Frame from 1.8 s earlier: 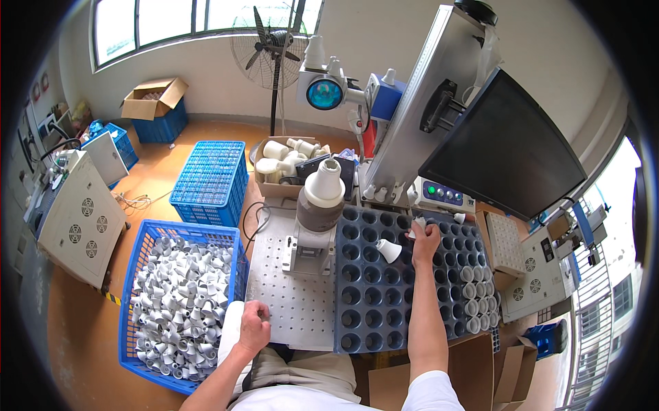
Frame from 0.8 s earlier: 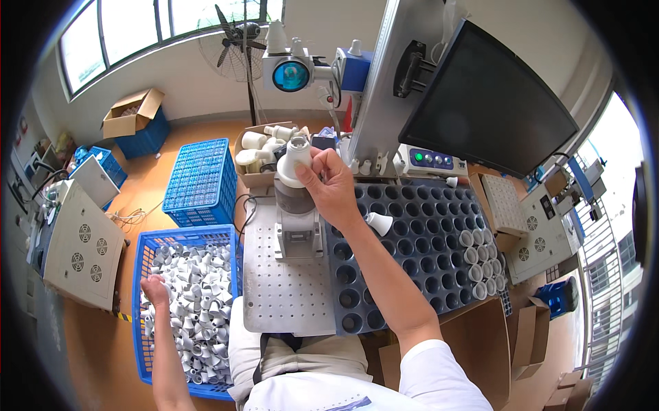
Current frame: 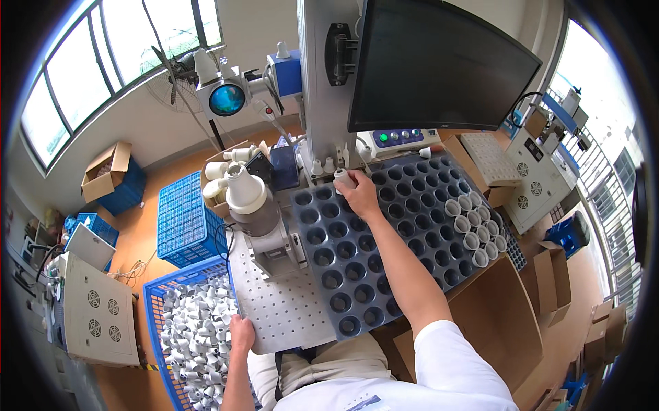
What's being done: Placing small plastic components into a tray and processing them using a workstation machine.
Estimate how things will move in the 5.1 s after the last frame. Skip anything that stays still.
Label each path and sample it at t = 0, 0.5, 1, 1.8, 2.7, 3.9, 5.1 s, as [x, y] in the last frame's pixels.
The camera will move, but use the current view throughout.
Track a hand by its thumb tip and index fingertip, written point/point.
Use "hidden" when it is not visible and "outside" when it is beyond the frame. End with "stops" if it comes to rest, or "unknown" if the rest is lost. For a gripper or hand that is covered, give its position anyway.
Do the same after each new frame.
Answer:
white plastic lamp cup: [343, 180] [348, 182] [349, 182] [349, 182] [351, 166] [244, 184] [244, 184]
left hand: [247, 324]/[247, 325] [248, 323]/[249, 326] [249, 322]/[249, 324] [249, 322]/[251, 327] [217, 199]/[228, 197] [201, 285]/[199, 286] [250, 273]/[247, 272]
right hand: [339, 183]/[347, 176] [345, 184]/[348, 179] [347, 184]/[350, 179] [347, 183]/[350, 179] [354, 162]/[351, 162] [427, 201]/[431, 179] [358, 186]/[365, 180]

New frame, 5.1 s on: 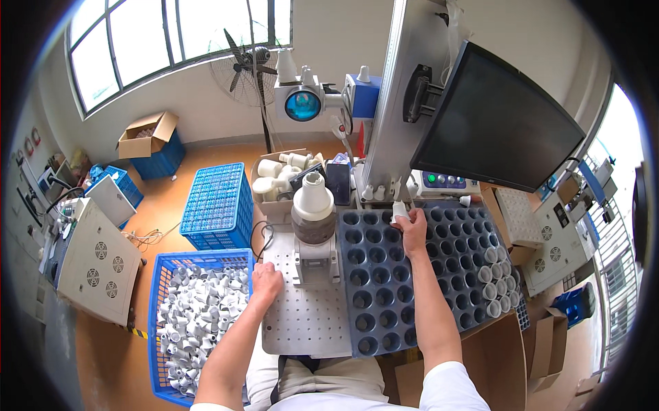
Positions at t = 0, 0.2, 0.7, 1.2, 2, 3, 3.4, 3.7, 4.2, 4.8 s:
white plastic lamp cup: [399, 213] [396, 212] [397, 214] [397, 213] [345, 167] [312, 193] stops
left hand: [275, 274]/[271, 273] [272, 275]/[268, 274] [274, 275]/[270, 274] [272, 275]/[268, 275] [291, 167]/[303, 172] [258, 258]/[256, 263] [263, 262]/[259, 263] [268, 265]/[264, 264] [267, 265]/[264, 264] [273, 271]/[268, 270]
right hand: [399, 217]/[406, 213] [396, 216]/[404, 214] [398, 216]/[405, 216] [397, 214]/[405, 217] [348, 167]/[363, 176] [472, 250]/[486, 236] [482, 261]/[491, 250] [487, 256]/[495, 245] [415, 229]/[422, 215] [424, 220]/[435, 228]

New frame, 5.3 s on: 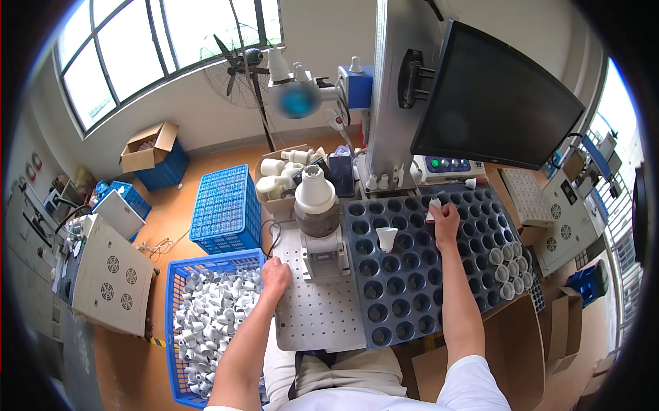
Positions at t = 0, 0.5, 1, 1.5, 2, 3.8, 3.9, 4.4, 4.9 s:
white plastic lamp cup: [314, 185] [314, 185] [273, 178] hidden hidden hidden hidden hidden hidden
white plastic lamp cup: [433, 210] [432, 208] [322, 184] [312, 186] stops
white plastic lamp cup: [386, 238] [386, 238] [383, 235] [380, 231] [427, 216] [402, 219] [402, 218] [403, 217] [401, 177]
left hand: [282, 267]/[279, 265] [277, 259]/[274, 259] [249, 169]/[266, 182] [181, 311]/[178, 310] [302, 247]/[299, 242] [284, 262]/[280, 261] [284, 262]/[280, 261] [284, 261]/[279, 261] [295, 171]/[309, 176]
right hand: [433, 205]/[444, 216] [432, 204]/[442, 214] [319, 183]/[344, 190] [375, 234]/[383, 221] [426, 223]/[417, 203] [401, 221]/[407, 211] [401, 219]/[406, 211] [402, 219]/[408, 210] [403, 174]/[401, 169]

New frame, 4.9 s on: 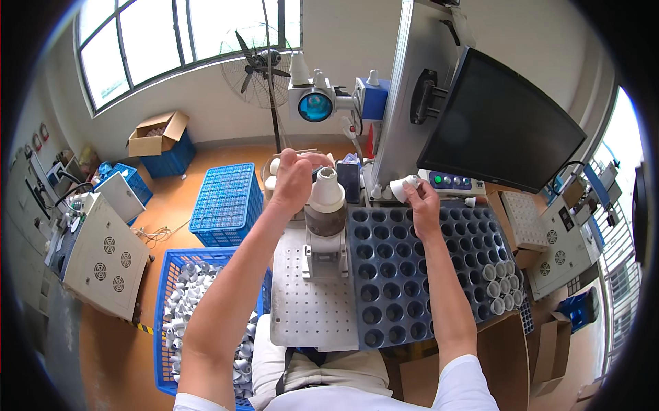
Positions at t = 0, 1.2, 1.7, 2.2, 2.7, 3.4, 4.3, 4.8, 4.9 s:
white plastic lamp cup: [404, 188] [325, 187] [325, 187] [325, 187] [325, 187] [325, 187] [319, 185] hidden hidden
white plastic lamp cup: hidden hidden hidden [406, 215] [403, 217] [403, 217] [378, 166] [324, 189] [320, 187]
left hand: [305, 172]/[317, 179] [236, 263]/[234, 262] [287, 260]/[283, 260] [289, 261]/[286, 262] [284, 263]/[280, 263] [285, 261]/[281, 263] [320, 165]/[327, 178] [160, 307]/[161, 311] [158, 314]/[159, 317]
right hand: [406, 185]/[404, 181] [476, 270]/[484, 249] [489, 261]/[490, 246] [403, 216]/[416, 222] [400, 218]/[414, 224] [400, 219]/[414, 224] [388, 168]/[395, 178] [320, 198]/[332, 204] [340, 209]/[352, 211]

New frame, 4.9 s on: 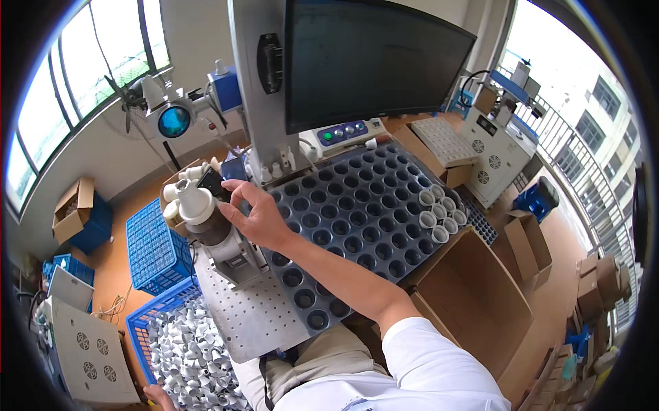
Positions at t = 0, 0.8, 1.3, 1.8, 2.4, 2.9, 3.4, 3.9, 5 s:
white plastic lamp cup: [193, 199] [193, 199] [193, 199] [193, 199] [193, 199] [193, 199] [193, 199] [141, 254] hidden
white plastic lamp cup: hidden hidden [370, 187] [385, 182] [383, 182] [382, 183] [384, 177] [224, 187] [222, 188]
white plastic lamp cup: hidden hidden [344, 203] [344, 203] [344, 203] [344, 203] [344, 203] [344, 203] [333, 190]
left hand: [155, 366]/[157, 368] [233, 281]/[230, 280] [240, 283]/[236, 280] [246, 285]/[239, 284] [246, 284]/[241, 284] [248, 285]/[241, 285] [202, 244]/[207, 238] [141, 251]/[155, 252] [240, 287]/[237, 288]
right hand: [243, 205]/[257, 202] [434, 196]/[442, 185] [360, 192]/[368, 181] [379, 182]/[394, 188] [379, 180]/[391, 187] [379, 180]/[390, 187] [382, 171]/[391, 179] [215, 193]/[241, 189] [330, 190]/[338, 182]

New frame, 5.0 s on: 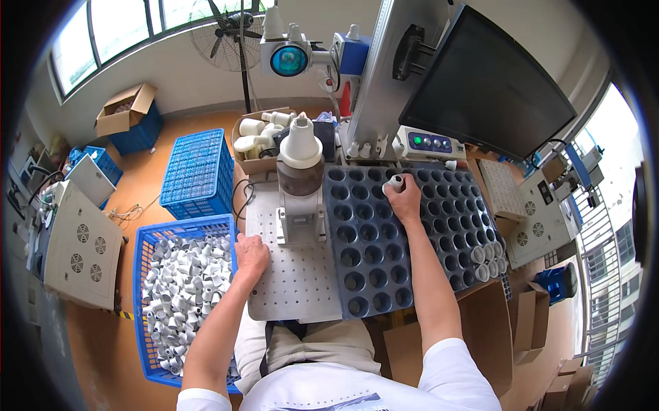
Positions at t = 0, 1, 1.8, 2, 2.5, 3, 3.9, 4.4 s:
white plastic lamp cup: [301, 139] [301, 139] [264, 142] [163, 211] [206, 284] [246, 294] [251, 301] [277, 309]
white plastic lamp cup: [393, 185] [394, 188] [314, 122] [301, 139] [293, 141] [293, 141] [371, 269] [293, 327]
left hand: [262, 246]/[257, 246] [257, 248]/[251, 250] [249, 122]/[257, 136] [143, 204]/[156, 211] [167, 272]/[187, 289] [205, 279]/[225, 301] [185, 284]/[234, 303] [221, 302]/[256, 300]
right hand: [389, 183]/[398, 179] [385, 189]/[397, 176] [311, 125]/[316, 115] [288, 147]/[296, 132] [284, 241]/[299, 191] [255, 308]/[244, 276] [409, 231]/[337, 223] [285, 329]/[278, 293]

